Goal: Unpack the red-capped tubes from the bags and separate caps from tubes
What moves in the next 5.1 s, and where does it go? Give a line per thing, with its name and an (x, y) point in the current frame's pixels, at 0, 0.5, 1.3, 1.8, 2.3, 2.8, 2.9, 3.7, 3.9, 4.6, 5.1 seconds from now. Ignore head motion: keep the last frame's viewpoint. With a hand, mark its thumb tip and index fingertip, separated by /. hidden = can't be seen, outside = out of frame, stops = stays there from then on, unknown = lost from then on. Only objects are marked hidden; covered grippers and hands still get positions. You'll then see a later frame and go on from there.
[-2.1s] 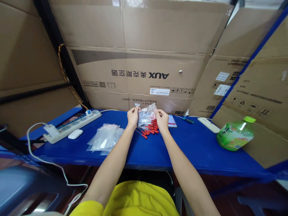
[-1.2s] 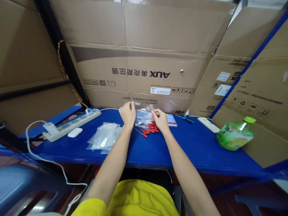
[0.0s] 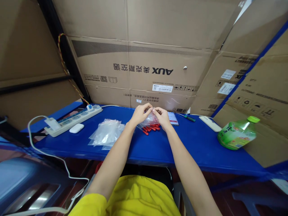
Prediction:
clear zip bag: (149, 118) (149, 117) (146, 115) (146, 115) (148, 116) (148, 116) (148, 117) (149, 116) (148, 115) (115, 120) (114, 133)
left hand: (153, 109)/(153, 111) (152, 107)/(151, 110) (151, 105)/(148, 109) (151, 106)/(148, 109) (155, 107)/(152, 110) (154, 106)/(150, 110) (154, 107)/(151, 110) (155, 107)/(152, 109) (153, 105)/(149, 110) (111, 106)/(112, 110) (104, 118)/(98, 117)
right hand: (152, 110)/(152, 112) (152, 110)/(152, 113) (153, 109)/(153, 111) (155, 108)/(155, 111) (154, 109)/(154, 110) (156, 107)/(155, 109) stops

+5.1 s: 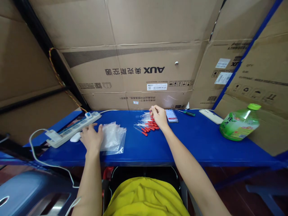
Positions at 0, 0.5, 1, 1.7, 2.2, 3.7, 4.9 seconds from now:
clear zip bag: (112, 138) (114, 137) (116, 134) (112, 132) stops
clear tube: hidden hidden hidden hidden hidden (151, 122) (169, 103)
red cap: hidden hidden hidden hidden hidden (157, 121) (174, 108)
left hand: (100, 124)/(95, 124) (125, 132)/(114, 126) (126, 131)/(117, 123) (148, 111)/(150, 101) (147, 111)/(148, 108) (154, 122)/(156, 123) (145, 112)/(146, 115)
right hand: (151, 106)/(149, 112) (147, 110)/(146, 115) (147, 110)/(146, 115) (148, 111)/(145, 109) (150, 112)/(149, 108) (158, 121)/(158, 120) (175, 106)/(175, 109)

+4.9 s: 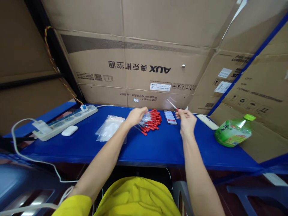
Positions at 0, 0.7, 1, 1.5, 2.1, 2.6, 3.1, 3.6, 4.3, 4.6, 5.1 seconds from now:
clear tube: (172, 104) (147, 110) (143, 111) (140, 112) (135, 113) (119, 111) (136, 112) (143, 111) (143, 123) (139, 136) (140, 142)
red cap: (177, 110) (153, 113) (148, 113) (146, 114) (142, 116) (154, 110) (163, 121) stops
left hand: (147, 111)/(148, 115) (142, 103)/(145, 107) (137, 101)/(139, 110) (133, 101)/(135, 109) (129, 102)/(129, 111) (112, 102)/(114, 109) (132, 102)/(134, 109) (145, 104)/(149, 105) (135, 101)/(139, 105) (132, 105)/(135, 108) (136, 106)/(138, 109)
right hand: (179, 108)/(178, 111) (151, 113)/(151, 111) (149, 115)/(147, 116) (145, 117)/(146, 117) (142, 118)/(143, 122) (154, 111)/(152, 113) (163, 121)/(166, 123) (160, 118)/(162, 118) (147, 126)/(149, 129) (142, 139)/(149, 139) (142, 135)/(146, 133)

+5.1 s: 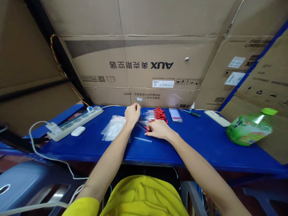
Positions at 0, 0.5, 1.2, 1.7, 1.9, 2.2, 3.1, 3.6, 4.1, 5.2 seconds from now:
clear tube: (141, 124) (141, 126) (149, 110) (142, 111) (140, 112) (130, 111) (143, 109) (149, 114) (143, 131) (143, 136)
red cap: (148, 128) (149, 128) (155, 110) (149, 113) (147, 113) (146, 113) (168, 122) stops
left hand: (139, 105)/(141, 108) (141, 103)/(143, 107) (140, 101)/(144, 106) (135, 102)/(136, 110) (134, 103)/(134, 110) (125, 103)/(124, 110) (140, 100)/(145, 102) (149, 102)/(154, 104) (132, 101)/(137, 107) (131, 103)/(134, 106)
right hand: (146, 134)/(150, 131) (149, 130)/(149, 129) (154, 110)/(157, 111) (149, 114)/(151, 118) (148, 115)/(149, 119) (148, 115)/(149, 119) (167, 122)/(171, 121) (151, 117)/(153, 120) (148, 137)/(149, 134) (151, 118)/(151, 118)

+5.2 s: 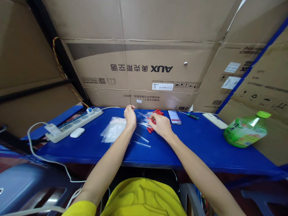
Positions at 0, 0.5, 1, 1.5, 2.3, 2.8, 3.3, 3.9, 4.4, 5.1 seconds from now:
red-capped clear tube: (145, 116) (145, 114) (140, 116) (138, 115) (144, 114) (141, 113) (157, 112) (150, 113) (149, 114) (155, 113)
left hand: (131, 105)/(134, 108) (138, 103)/(138, 112) (130, 104)/(132, 114) (128, 106)/(129, 113) (131, 103)/(136, 113) (132, 100)/(134, 109) (154, 112)/(156, 113) (138, 101)/(144, 111) (141, 100)/(144, 109) (156, 115)/(154, 120)
right hand: (150, 120)/(150, 120) (151, 116)/(152, 116) (146, 119)/(147, 124) (145, 118)/(146, 123) (148, 117)/(147, 119) (148, 116)/(148, 119) (163, 107)/(162, 110) (152, 113)/(152, 117) (153, 115)/(153, 119) (160, 108)/(162, 116)

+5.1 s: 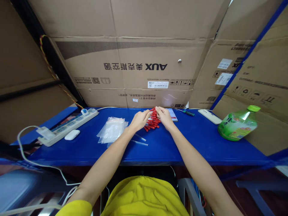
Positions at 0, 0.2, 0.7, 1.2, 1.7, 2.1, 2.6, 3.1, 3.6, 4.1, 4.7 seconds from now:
red-capped clear tube: (151, 111) (151, 111) (151, 110) (151, 110) (151, 111) (151, 110) (152, 110) (152, 110) (142, 112) (137, 114) (134, 114)
left hand: (152, 113)/(150, 119) (152, 113)/(150, 120) (152, 112)/(148, 119) (152, 112)/(147, 118) (151, 111)/(146, 119) (152, 112)/(145, 118) (152, 111)/(146, 117) (152, 111)/(149, 116) (133, 99)/(135, 108) (129, 103)/(131, 112) (124, 103)/(124, 110)
right hand: (155, 107)/(158, 114) (155, 107)/(158, 115) (157, 105)/(161, 114) (156, 106)/(158, 114) (156, 109)/(159, 115) (157, 107)/(160, 115) (158, 105)/(161, 113) (157, 107)/(158, 112) (147, 115)/(147, 118) (142, 119)/(144, 123) (141, 119)/(144, 125)

